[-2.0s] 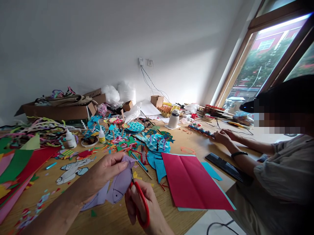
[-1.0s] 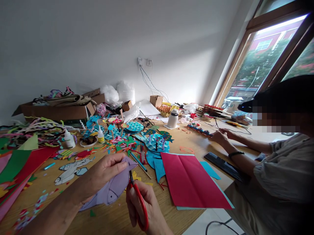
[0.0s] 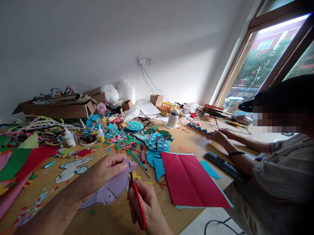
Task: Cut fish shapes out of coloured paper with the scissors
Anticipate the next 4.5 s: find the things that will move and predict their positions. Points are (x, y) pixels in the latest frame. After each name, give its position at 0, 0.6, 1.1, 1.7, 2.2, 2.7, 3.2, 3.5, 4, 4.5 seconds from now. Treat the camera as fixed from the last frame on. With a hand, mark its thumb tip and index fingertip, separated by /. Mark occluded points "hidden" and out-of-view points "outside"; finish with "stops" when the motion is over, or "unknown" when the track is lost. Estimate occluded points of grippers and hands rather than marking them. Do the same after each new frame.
red-handled scissors: (135, 195) (135, 195) (134, 195) (136, 196) (137, 197) (136, 200) (135, 199) (135, 199) (141, 181) (130, 164)
purple paper fish cutout: (116, 183) (115, 184) (113, 186) (114, 186) (114, 188) (112, 190) (112, 191) (112, 193) (110, 181) (109, 188)
left hand: (132, 163)/(130, 173) (132, 164)/(123, 175) (131, 165)/(125, 175) (132, 166)/(127, 175) (132, 168)/(129, 177) (132, 170)/(126, 180) (132, 171)/(126, 181) (131, 174)/(128, 182) (128, 165)/(116, 173) (125, 179)/(114, 183)
right hand: (128, 185)/(131, 201) (126, 185)/(130, 201) (127, 186)/(131, 204) (128, 187)/(129, 202) (129, 188)/(132, 206) (127, 191)/(133, 207) (127, 190)/(130, 207) (128, 188)/(131, 205) (134, 173)/(132, 188) (120, 176)/(126, 170)

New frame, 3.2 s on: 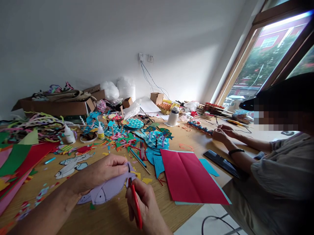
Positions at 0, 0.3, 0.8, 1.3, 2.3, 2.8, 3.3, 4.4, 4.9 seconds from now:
red-handled scissors: (134, 195) (134, 195) (140, 178) (129, 160) (136, 147) (136, 148) (132, 180) (129, 180) (130, 179)
purple paper fish cutout: (112, 187) (112, 189) (109, 177) (108, 184) (112, 139) (118, 138) (110, 133) (113, 135) (114, 136)
left hand: (131, 168)/(126, 177) (131, 171)/(128, 179) (127, 161)/(116, 169) (124, 175)/(114, 179) (120, 145)/(121, 148) (124, 147)/(125, 151) (119, 143)/(120, 146) (125, 147)/(127, 149) (125, 147)/(127, 150)
right hand: (126, 186)/(129, 202) (127, 184)/(131, 201) (133, 169)/(132, 184) (119, 172)/(126, 167) (125, 148)/(129, 147) (123, 149)/(129, 149) (123, 170)/(126, 186) stops

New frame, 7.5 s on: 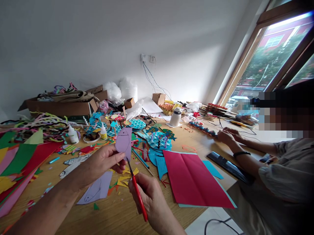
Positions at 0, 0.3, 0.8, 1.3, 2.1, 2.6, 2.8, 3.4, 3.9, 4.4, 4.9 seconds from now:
purple paper fish cutout: (124, 142) (124, 143) (126, 146) (128, 147) (128, 147) (128, 147) (128, 148) (125, 149) (127, 147) (127, 149) (126, 150)
left hand: (127, 154)/(127, 160) (125, 153)/(127, 158) (127, 155)/(127, 160) (127, 156)/(128, 161) (129, 155)/(127, 163) (129, 156)/(127, 163) (129, 156)/(128, 163) (129, 154)/(129, 158) (131, 152)/(131, 154) (133, 154)/(129, 163) (134, 156)/(128, 167)
right hand: (129, 180)/(135, 196) (129, 182)/(133, 196) (130, 182)/(134, 198) (130, 183)/(135, 198) (129, 183)/(137, 198) (129, 184)/(135, 199) (129, 183)/(134, 199) (127, 185)/(134, 200) (131, 178)/(126, 194) (134, 175)/(127, 193) (134, 176)/(127, 192)

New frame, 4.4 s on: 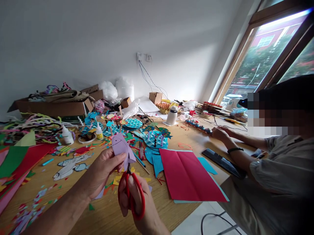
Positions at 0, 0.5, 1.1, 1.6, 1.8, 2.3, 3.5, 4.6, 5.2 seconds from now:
red-handled scissors: (132, 186) (131, 186) (132, 185) (133, 186) (133, 186) (135, 187) (136, 190) stops
purple paper fish cutout: (122, 148) (121, 150) (121, 149) (121, 150) (122, 151) (122, 152) (123, 153) stops
left hand: (127, 154)/(123, 162) (129, 155)/(122, 166) (128, 156)/(123, 166) (129, 157)/(123, 168) (129, 158)/(124, 168) (130, 158)/(124, 169) (130, 159)/(124, 170) stops
right hand: (128, 174)/(121, 192) (129, 175)/(122, 191) (129, 175)/(124, 191) (129, 175)/(123, 192) (129, 176)/(125, 194) (131, 178)/(127, 194) (131, 179)/(125, 194) (132, 178)/(129, 194) (132, 179)/(130, 194)

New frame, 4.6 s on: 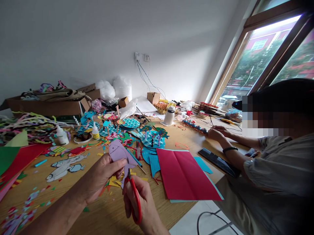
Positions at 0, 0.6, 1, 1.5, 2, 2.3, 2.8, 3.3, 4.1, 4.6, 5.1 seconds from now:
purple paper fish cutout: (121, 155) (121, 155) (121, 155) (120, 157) (121, 157) (122, 159) (122, 161) (122, 162) (121, 165) (121, 166) (122, 168)
right hand: (128, 179)/(125, 195) (127, 179)/(125, 194) (127, 178)/(126, 194) (126, 178)/(126, 194) (126, 180)/(126, 195) (127, 179)/(124, 193) (127, 179)/(127, 195) (125, 182)/(128, 198) (126, 181)/(124, 195) (124, 183)/(127, 198) (124, 184)/(125, 196)

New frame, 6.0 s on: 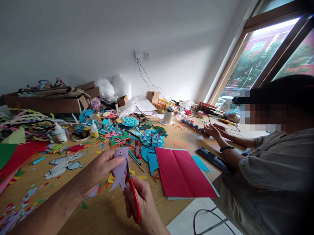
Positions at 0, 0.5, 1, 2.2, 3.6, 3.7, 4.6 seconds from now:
purple paper fish cutout: (120, 167) (120, 169) (120, 169) (120, 171) (122, 174) stops
left hand: (129, 158)/(128, 163) (128, 159)/(127, 163) (128, 160)/(126, 165) (130, 160)/(129, 164) (131, 163)/(131, 169) stops

